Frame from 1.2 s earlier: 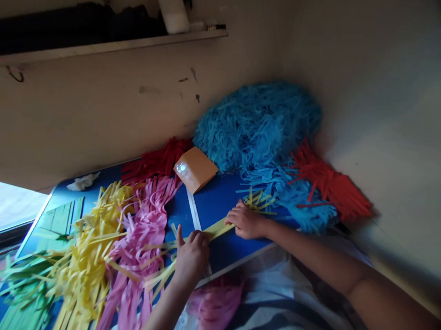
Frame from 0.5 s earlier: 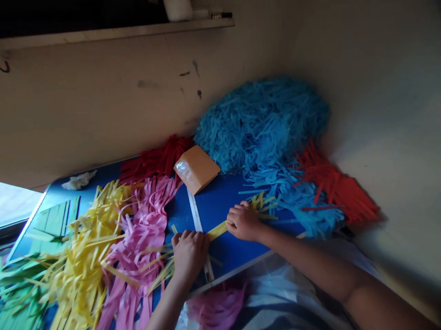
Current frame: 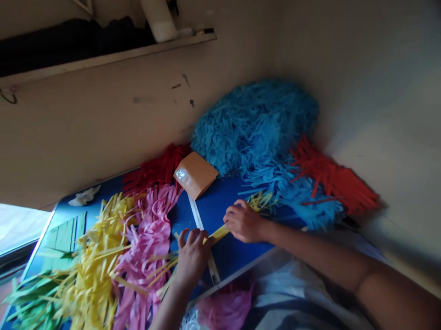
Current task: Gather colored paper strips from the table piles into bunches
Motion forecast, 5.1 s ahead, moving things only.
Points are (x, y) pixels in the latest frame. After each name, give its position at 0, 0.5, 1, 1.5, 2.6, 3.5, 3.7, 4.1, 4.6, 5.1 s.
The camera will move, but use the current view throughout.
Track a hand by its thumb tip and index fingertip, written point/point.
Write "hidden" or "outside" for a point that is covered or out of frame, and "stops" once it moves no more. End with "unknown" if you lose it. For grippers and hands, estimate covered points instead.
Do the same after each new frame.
yellow fringed paper bunch: (218, 235) (216, 234) (220, 232) (221, 231) (213, 232) (213, 228) (215, 229) (215, 227) (217, 224) (213, 224)
left hand: (207, 242)/(214, 241) (209, 241)/(213, 241) (204, 242)/(207, 243) (205, 237)/(206, 241) (213, 233)/(216, 233) (210, 231)/(212, 233) (208, 233)/(211, 234) (206, 231)/(206, 234) (203, 233)/(213, 226) (210, 228)/(215, 231)
right hand: (231, 227)/(228, 224) (223, 232)/(223, 227) (232, 227)/(236, 224) (234, 221)/(237, 222) (219, 228)/(223, 230) (214, 229)/(215, 224) (220, 222)/(222, 224) (223, 218)/(226, 217) (223, 218)/(225, 216) (215, 225)/(217, 225)

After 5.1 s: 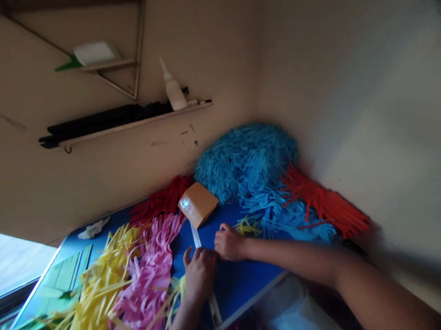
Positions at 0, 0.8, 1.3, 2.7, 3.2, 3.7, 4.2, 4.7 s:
yellow fringed paper bunch: (216, 251) (240, 308) (229, 305) (232, 324) (236, 329) outside outside outside
left hand: (212, 255)/(218, 259) (223, 285)/(226, 282) (215, 290)/(218, 284) (230, 294)/(230, 290) (231, 299)/(228, 289) (233, 301)/(238, 299) (242, 297)/(244, 301) (241, 298)/(244, 297)
right hand: (217, 253)/(219, 253) (226, 280)/(232, 278) (218, 265)/(221, 263) (236, 277)/(233, 276) (235, 284)/(237, 288) (239, 289)/(241, 294) (242, 289)/(247, 296) (243, 287)/(249, 295)

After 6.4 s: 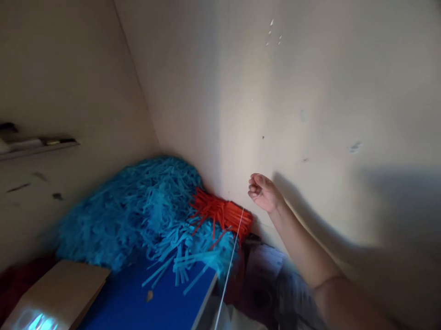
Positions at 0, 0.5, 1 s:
white string: (232, 259) outside outside
right hand: (251, 179)/(251, 176) (175, 326)/outside outside

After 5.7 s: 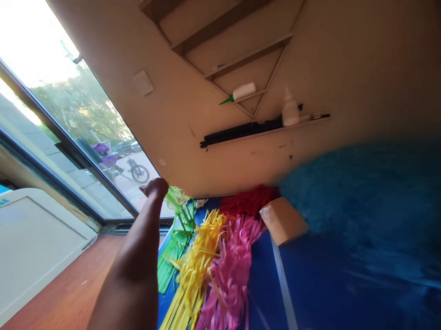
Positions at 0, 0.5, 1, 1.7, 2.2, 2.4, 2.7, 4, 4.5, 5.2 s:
green fringed paper bunch: hidden (196, 174) (244, 250) (262, 291) (256, 291) (228, 291) (286, 291) (324, 314) (324, 311) (323, 307)

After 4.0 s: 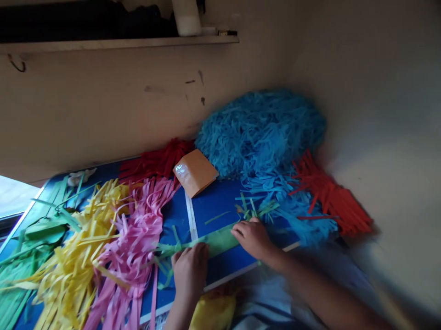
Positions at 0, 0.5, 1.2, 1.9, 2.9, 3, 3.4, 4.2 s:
green fringed paper bunch: (219, 241) (220, 238) (219, 238) (218, 234) (216, 233) (216, 231) stops
left hand: (204, 245)/(205, 246) (204, 239)/(203, 244) (209, 256)/(216, 247) (208, 235)/(204, 245) (211, 240)/(212, 238) (209, 237)/(211, 238) (200, 243)/(203, 244) (198, 238)/(207, 237)
right hand: (233, 229)/(234, 233) (232, 225)/(234, 229) (238, 244)/(226, 239) (232, 224)/(237, 228) (224, 228)/(227, 228) (224, 229)/(225, 229) (229, 224)/(231, 226) (230, 221)/(231, 216)

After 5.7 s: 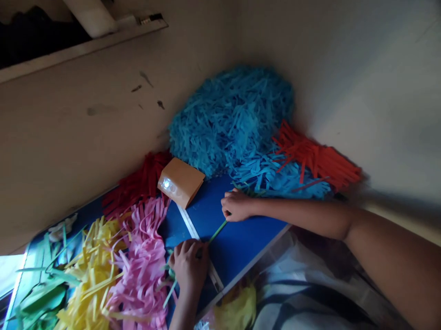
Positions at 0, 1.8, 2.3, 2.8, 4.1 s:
green fringed paper bunch: (217, 232) (227, 284) (222, 283) (218, 282) (230, 317)
right hand: (228, 216)/(229, 218) (208, 275)/(213, 265) (231, 173)/(232, 174) (233, 186)/(228, 186) (228, 255)/(226, 257)

